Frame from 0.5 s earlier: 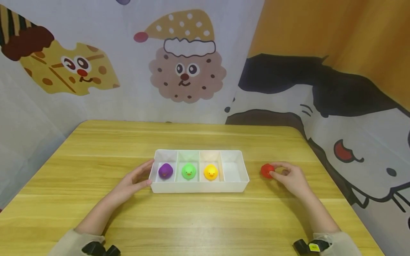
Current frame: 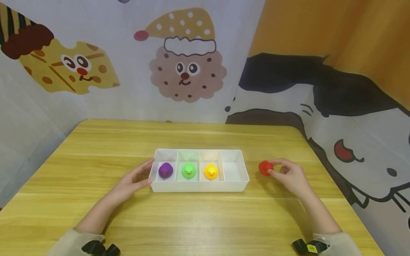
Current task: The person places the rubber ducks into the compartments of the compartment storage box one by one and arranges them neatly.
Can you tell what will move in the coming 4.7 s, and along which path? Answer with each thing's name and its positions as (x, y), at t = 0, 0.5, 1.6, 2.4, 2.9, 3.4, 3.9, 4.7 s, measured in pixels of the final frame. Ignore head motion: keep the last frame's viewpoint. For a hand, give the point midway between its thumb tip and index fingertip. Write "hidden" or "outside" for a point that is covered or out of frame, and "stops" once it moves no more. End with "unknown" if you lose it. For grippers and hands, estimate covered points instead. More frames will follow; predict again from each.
red rubber duck: (266, 168) (260, 165) (242, 164) (235, 166) (232, 167) (232, 168) stops
right hand: (270, 168) (265, 165) (246, 165) (237, 166) (235, 167) (233, 169) stops

